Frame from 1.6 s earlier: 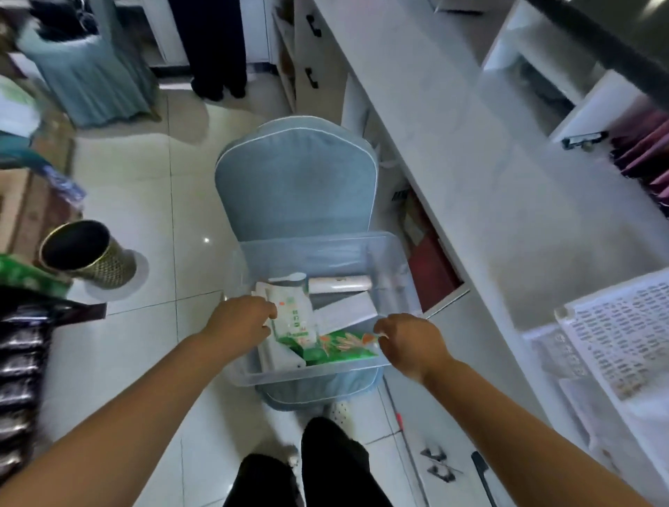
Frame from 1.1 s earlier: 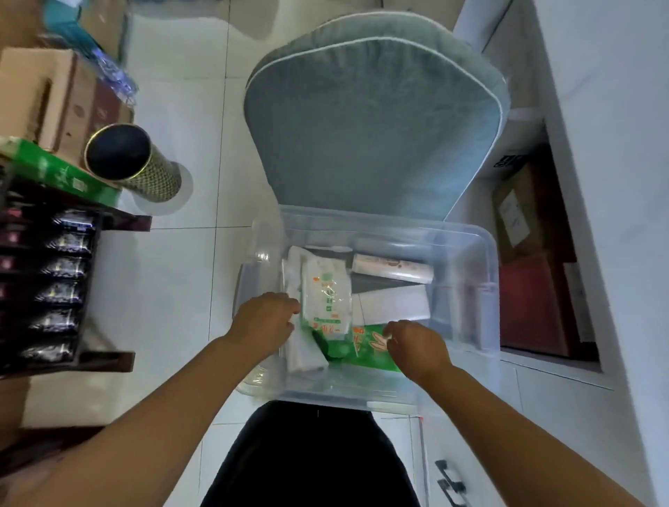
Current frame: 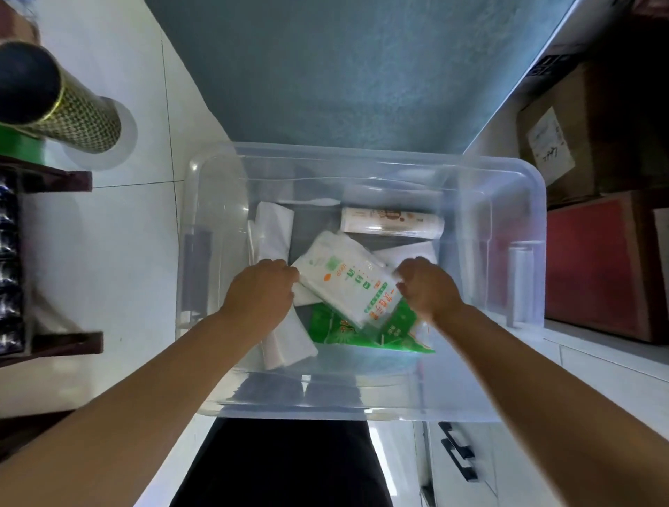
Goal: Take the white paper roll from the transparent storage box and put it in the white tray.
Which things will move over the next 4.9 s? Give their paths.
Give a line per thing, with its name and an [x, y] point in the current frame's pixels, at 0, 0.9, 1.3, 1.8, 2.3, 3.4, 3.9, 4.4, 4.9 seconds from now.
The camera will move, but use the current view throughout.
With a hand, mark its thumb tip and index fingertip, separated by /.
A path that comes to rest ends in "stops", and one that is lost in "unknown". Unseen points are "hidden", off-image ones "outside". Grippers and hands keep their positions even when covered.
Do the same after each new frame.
white rolled bundle with rubber band: [278, 287] [276, 285] [288, 280] [341, 300] outside outside outside stops
white rolled bundle with rubber band: [397, 258] [395, 279] [404, 256] [470, 284] hidden hidden hidden hidden hidden
left hand: [291, 281]/[296, 273] [278, 299]/[259, 269] [289, 298]/[265, 278] [340, 323]/[330, 283] unknown
right hand: [400, 279]/[398, 273] [419, 285]/[423, 277] [468, 298]/[475, 295] [554, 380]/[581, 379] unknown

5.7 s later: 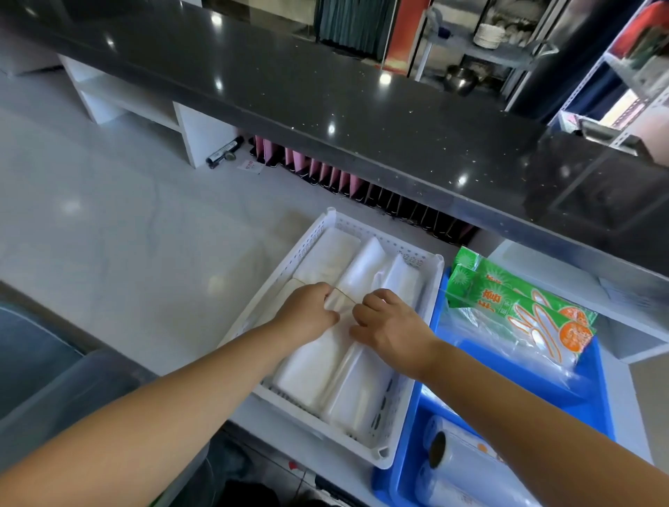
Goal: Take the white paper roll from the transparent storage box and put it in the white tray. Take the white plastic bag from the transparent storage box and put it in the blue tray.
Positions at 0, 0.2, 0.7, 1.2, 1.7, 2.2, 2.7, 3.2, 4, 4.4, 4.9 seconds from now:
shiny folded plastic bag bundle with rubber band: outside outside outside outside outside outside outside outside [178, 389] [470, 416] [465, 326]
flat stack of white plastic bags: [376, 350] [374, 351] [373, 346] [388, 313] stops
left hand: [336, 313]/[326, 306] [333, 317]/[325, 292] [313, 329]/[321, 290] outside outside outside outside outside [127, 406]/[129, 411] [452, 436]/[470, 416] [437, 324]/[454, 311]
right hand: [373, 327]/[363, 332] [370, 330]/[355, 328] [346, 313]/[332, 316] [87, 398]/[75, 402] outside outside outside outside [148, 425]/[152, 402] [461, 441]/[470, 431] [511, 407]/[506, 373]

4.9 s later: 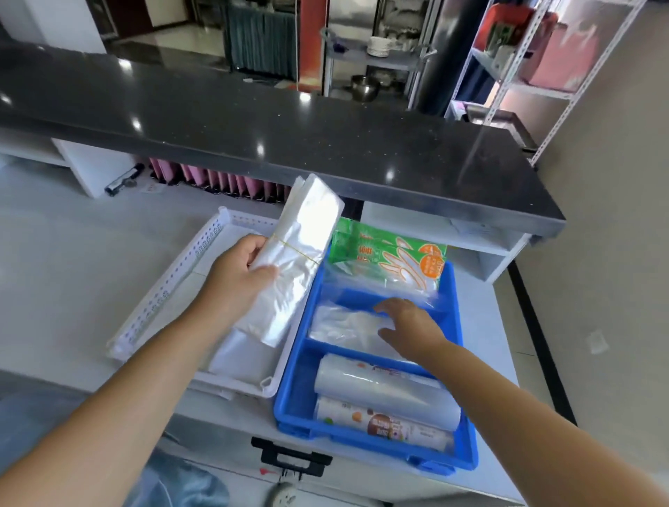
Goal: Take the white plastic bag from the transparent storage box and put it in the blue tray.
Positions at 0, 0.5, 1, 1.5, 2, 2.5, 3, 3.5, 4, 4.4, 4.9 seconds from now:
shiny folded plastic bag bundle with rubber band: [293, 259] [314, 226] [342, 201] [376, 300] [384, 338] [381, 330] [381, 330] hidden hidden hidden hidden
loose translucent plastic bags: [358, 331] [359, 324] [405, 280] [510, 289] [489, 275] [434, 275] [374, 310] [374, 332] stops
left hand: [275, 264]/[282, 250] [297, 233]/[305, 219] [323, 209]/[332, 196] [352, 285]/[364, 283] [360, 312]/[377, 317] [374, 289]/[373, 276] [348, 300]/[339, 292] [343, 316]/[335, 310] [335, 334]/[355, 302] [350, 292]/[373, 271] [357, 281]/[359, 282]
right hand: [379, 328]/[376, 304] [366, 334]/[370, 320] [415, 281]/[412, 274] [514, 284]/[504, 280] [509, 275]/[505, 273] [449, 274]/[447, 270] [381, 300]/[380, 296] [403, 340]/[397, 321] [397, 349]/[392, 314] [411, 307]/[402, 286] [413, 292]/[402, 280]

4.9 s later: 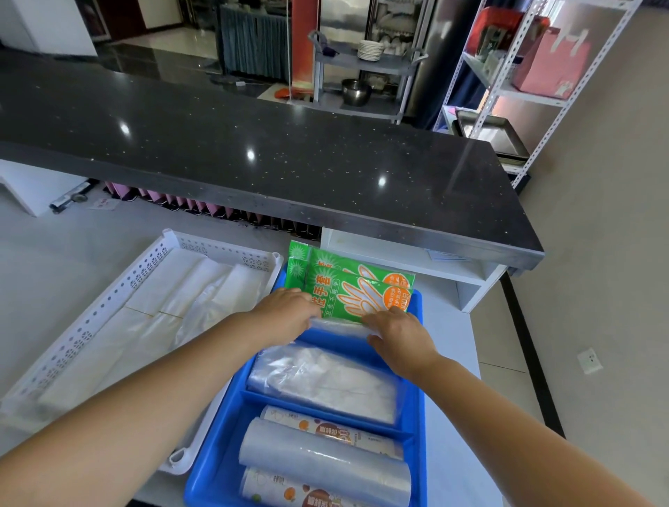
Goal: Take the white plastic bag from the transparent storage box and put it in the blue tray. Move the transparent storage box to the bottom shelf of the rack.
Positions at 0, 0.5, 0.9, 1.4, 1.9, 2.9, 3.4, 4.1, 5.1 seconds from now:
left hand: [309, 318]/[314, 318] [287, 310]/[292, 310] [251, 310]/[281, 297] [74, 395]/[111, 376] outside outside outside outside outside
right hand: [371, 332]/[360, 317] [383, 339]/[380, 328] [374, 326]/[362, 309] [214, 373]/[207, 357] outside outside outside outside unknown

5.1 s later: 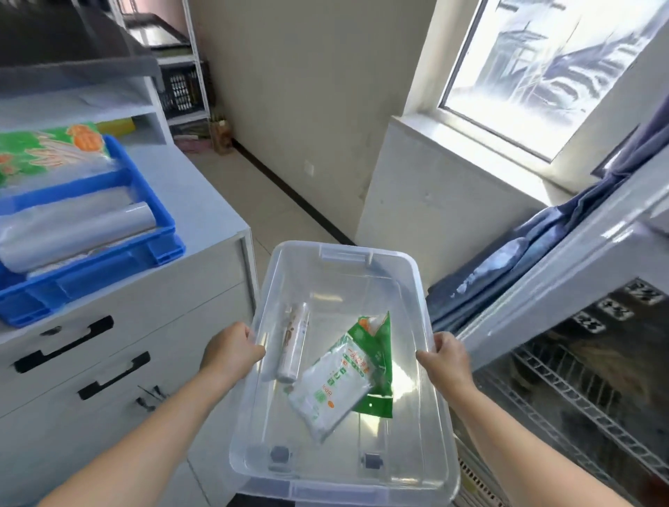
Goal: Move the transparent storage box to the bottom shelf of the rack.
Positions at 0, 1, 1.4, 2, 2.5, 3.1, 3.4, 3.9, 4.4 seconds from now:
transparent storage box: [343, 371] [318, 192] [281, 160] [237, 120] [191, 94] [116, 77] [77, 71] [0, 50] outside
white packet with green and orange print: [334, 385] [312, 216] [282, 186] [239, 143] [196, 118] [127, 100] [91, 96] [15, 77] outside
left hand: [253, 351]/[247, 347] [267, 155]/[265, 147] [236, 128]/[234, 125] [194, 86]/[192, 86] [153, 64]/[151, 62] [65, 47]/[63, 50] [21, 36]/[19, 38] outside outside
right hand: [418, 354]/[425, 348] [361, 150]/[365, 144] [314, 117]/[313, 113] [259, 76]/[259, 74] [203, 48]/[202, 46] [122, 27]/[119, 22] [83, 26]/[82, 21] [6, 5]/outside outside

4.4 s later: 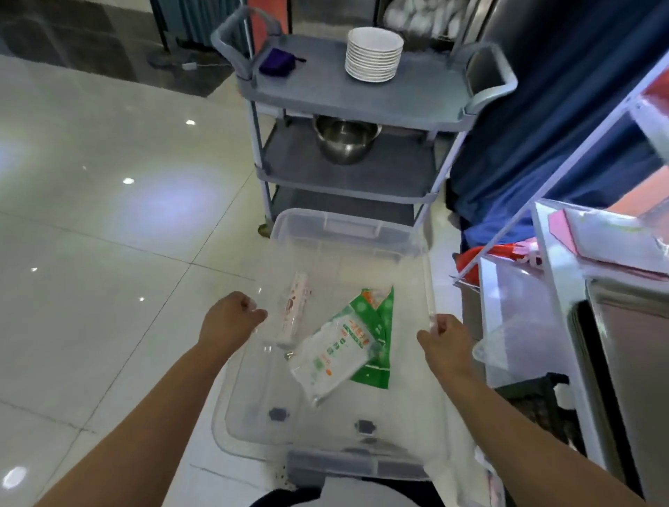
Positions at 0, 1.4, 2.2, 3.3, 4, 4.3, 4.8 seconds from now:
transparent storage box: [337, 345] [446, 220] [480, 258] [495, 258] [492, 256] [491, 252] [490, 246]
white packet with green and orange print: [334, 353] [442, 217] [489, 259] [498, 258] [493, 255] [493, 253] [490, 244]
transparent box lid: [517, 324] [517, 324] [517, 324] [520, 317] [503, 299] [496, 284] [492, 267]
left hand: [262, 313]/[253, 313] [443, 185]/[440, 180] [480, 225]/[486, 228] [463, 223]/[462, 225] [457, 224]/[462, 226] [458, 224]/[462, 225] [461, 220]/[462, 221]
right hand: [422, 334]/[426, 329] [466, 263]/[474, 266] [501, 296]/[502, 295] [519, 301]/[519, 310] [491, 279]/[491, 287] [478, 256]/[487, 261] [454, 229]/[469, 232]

